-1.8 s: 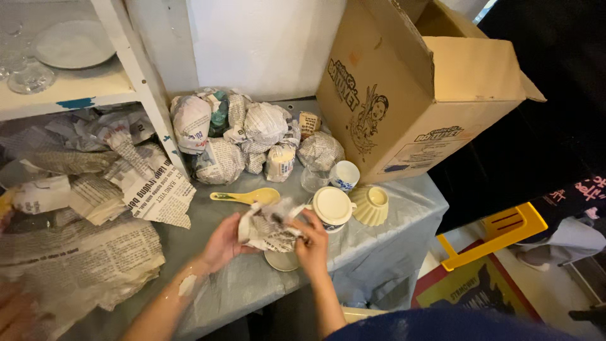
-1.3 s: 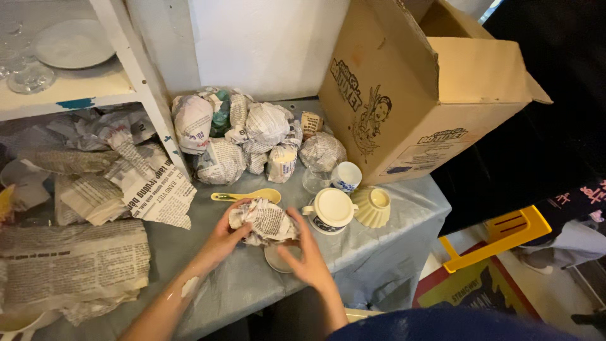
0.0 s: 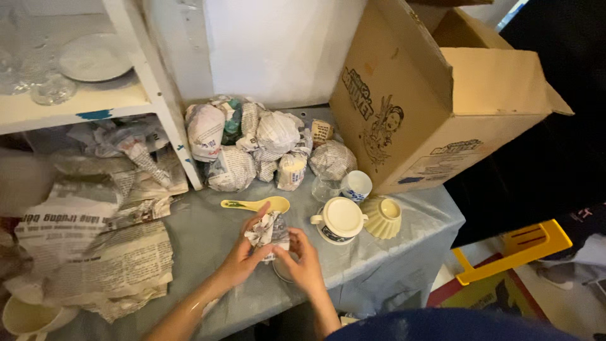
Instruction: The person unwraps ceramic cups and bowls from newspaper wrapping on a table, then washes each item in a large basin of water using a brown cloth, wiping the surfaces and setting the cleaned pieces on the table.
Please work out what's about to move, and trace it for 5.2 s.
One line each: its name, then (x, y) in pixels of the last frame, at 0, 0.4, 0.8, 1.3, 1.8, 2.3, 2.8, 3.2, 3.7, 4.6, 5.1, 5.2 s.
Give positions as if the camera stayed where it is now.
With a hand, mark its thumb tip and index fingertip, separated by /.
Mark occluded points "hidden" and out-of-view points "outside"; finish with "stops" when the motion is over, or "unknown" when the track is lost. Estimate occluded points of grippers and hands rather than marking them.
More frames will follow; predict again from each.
crumpled black-and-white newspaper sheet: (269, 232) (239, 225) (183, 211) (202, 219) stops
newspaper sheet with green picture: (291, 170) (291, 170) (290, 171) (293, 177) (277, 239) (280, 245) (280, 246) (280, 250) (282, 247) (279, 247) (275, 237) (275, 237)
left hand: (269, 247)/(266, 215) (233, 229)/(230, 202) (203, 216)/(182, 190) (248, 223)/(244, 207) (273, 251)/(269, 222) (281, 261)/(274, 230) (279, 260)/(274, 231) (277, 260)/(275, 233) (277, 269)/(279, 252) (284, 268)/(274, 235) (274, 259)/(265, 220) (272, 255)/(265, 221)
right hand: (275, 248)/(283, 229) (276, 243)/(283, 218) (285, 184)/(298, 160) (280, 189)/(301, 172) (294, 254)/(307, 226) (302, 251)/(303, 248) (299, 260)/(305, 262) (300, 269)/(308, 271) (297, 258)/(308, 240) (293, 263)/(302, 257) (288, 266)/(291, 264) (287, 268)/(291, 265)

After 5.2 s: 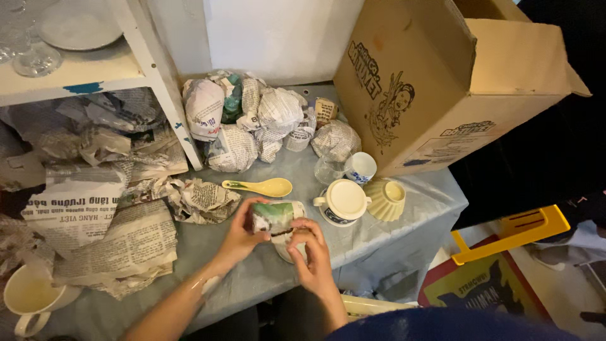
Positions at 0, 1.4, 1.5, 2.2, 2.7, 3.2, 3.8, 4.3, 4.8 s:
newspaper sheet with green picture: (276, 219) (277, 228) (275, 234) (275, 218) (259, 209) (266, 218) (261, 217) (263, 220) (260, 213)
left hand: (274, 236)/(267, 203) (273, 243)/(274, 211) (267, 239)/(268, 218) (264, 236)/(266, 205) (258, 221)/(255, 199) (261, 217)/(273, 219) (262, 213)/(273, 216) (260, 210)/(273, 212) (259, 208)/(261, 201)
right hand: (289, 250)/(293, 247) (311, 223)/(309, 210) (319, 225)/(312, 213) (310, 242)/(335, 193) (277, 246)/(286, 217) (277, 252)/(285, 245) (275, 239)/(272, 230) (283, 243)/(286, 242) (282, 250)/(284, 236)

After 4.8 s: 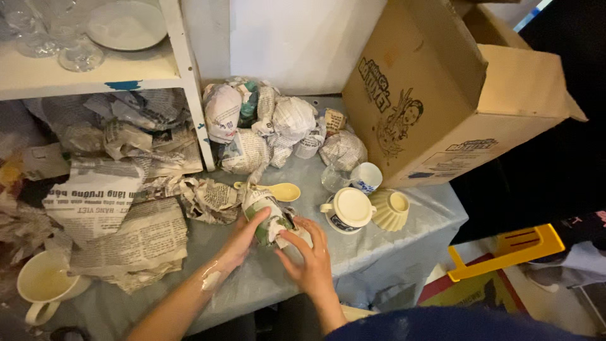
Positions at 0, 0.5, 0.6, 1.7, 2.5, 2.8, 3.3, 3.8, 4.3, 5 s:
newspaper sheet with green picture: (266, 216) (273, 219) (272, 219) (271, 228) (236, 198) (237, 208) (230, 220) (247, 227) (262, 238) (287, 247)
pink ceramic cup: hidden hidden hidden hidden (345, 231) (328, 209) (310, 205) stops
left hand: (265, 212)/(266, 206) (252, 203)/(262, 200) (250, 203)/(261, 200) (253, 206)/(258, 209) (204, 181)/(219, 175) (205, 181)/(225, 176) (214, 173)/(237, 175) (229, 186)/(255, 193) (211, 184)/(258, 195) (259, 214)/(271, 209)
right hand: (287, 254)/(290, 239) (304, 261)/(310, 256) (303, 266)/(308, 260) (288, 238)/(295, 214) (347, 248)/(343, 217) (310, 225)/(336, 200) (294, 215)/(322, 193) (294, 220)/(324, 195) (277, 215)/(280, 198) (299, 233)/(315, 196)

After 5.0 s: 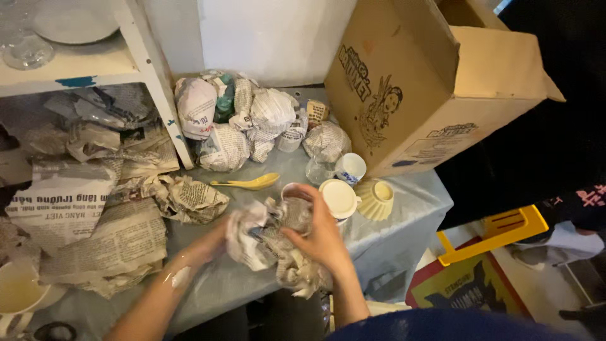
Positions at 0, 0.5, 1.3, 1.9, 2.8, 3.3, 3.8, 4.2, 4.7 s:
newspaper sheet with green picture: (273, 242) (252, 233) (258, 237) (250, 276) (272, 244) (280, 239) (280, 259) (263, 231) (267, 231)
left hand: (244, 210)/(258, 204) (247, 214)/(239, 195) (225, 195)/(224, 184) (257, 232)/(254, 220) (252, 251)/(274, 219) (256, 253)/(266, 217) (232, 227)/(260, 202) (251, 229)/(253, 219) (257, 223)/(258, 213)
right hand: (283, 228)/(297, 190) (272, 228)/(277, 207) (302, 223)/(311, 215) (295, 282)/(279, 270) (297, 249)/(313, 220) (310, 235)/(317, 219) (306, 237)/(303, 223) (309, 231)/(314, 216) (281, 272)/(281, 260)

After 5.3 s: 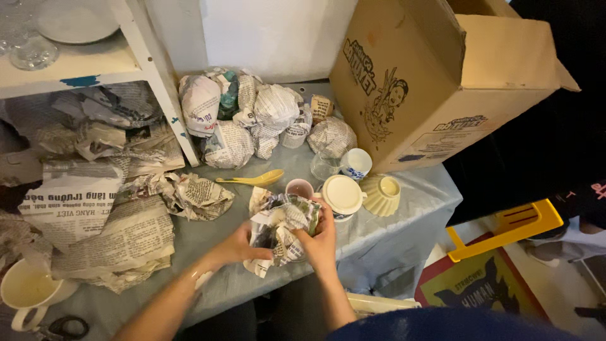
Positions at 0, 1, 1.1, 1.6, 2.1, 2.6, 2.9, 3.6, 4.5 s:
newspaper sheet with green picture: (281, 227) (257, 230) (263, 232) (285, 234) (281, 223) (142, 107) (167, 131) (167, 131) hidden
pink ceramic cup: (299, 190) (299, 190) (299, 190) (299, 190) (299, 190) (299, 190) (299, 190) (299, 197) (318, 220)
left hand: (274, 255)/(277, 224) (265, 214)/(271, 193) (266, 218)/(270, 191) (278, 234)/(278, 221) (246, 227)/(249, 200) (165, 166)/(145, 134) (181, 162)/(153, 132) (292, 216)/(281, 172) (298, 210)/(304, 196)
right hand: (294, 229)/(310, 201) (286, 265)/(283, 233) (282, 258)/(297, 215) (294, 247)/(297, 235) (308, 238)/(316, 225) (310, 227)/(311, 225) (308, 228)/(310, 223) (308, 230)/(309, 221) (409, 306)/(416, 297)

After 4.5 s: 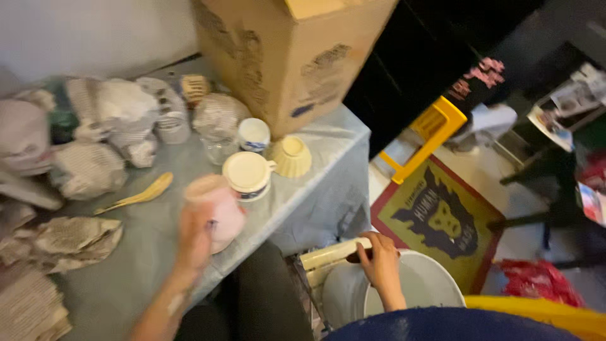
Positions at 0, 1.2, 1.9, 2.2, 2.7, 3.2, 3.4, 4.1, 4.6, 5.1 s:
pink ceramic cup: (215, 212) (385, 308) (399, 312) (391, 311) (383, 317) (392, 289) (388, 281) (409, 274) (383, 247) (395, 254)
brown cloth: (358, 256) (358, 256) (358, 256) (358, 256) (359, 261) (384, 274) (381, 276) (392, 269) (401, 271) (392, 283)
left hand: (207, 206)/(214, 188) (362, 322)/(370, 300) (374, 333)/(386, 290) (372, 332)/(380, 298) (367, 328)/(371, 307) (387, 306)/(384, 274) (377, 299)/(380, 269) (387, 293)/(392, 259) (367, 249)/(371, 239) (385, 259)/(381, 241)
right hand: (357, 245)/(361, 234) (374, 325)/(379, 301) (375, 326)/(388, 299) (385, 319)/(393, 298) (377, 271)/(378, 258) (413, 287)/(422, 275) (385, 301)/(401, 279) (387, 281)/(389, 269) (412, 292)/(416, 264) (394, 285)/(406, 268)

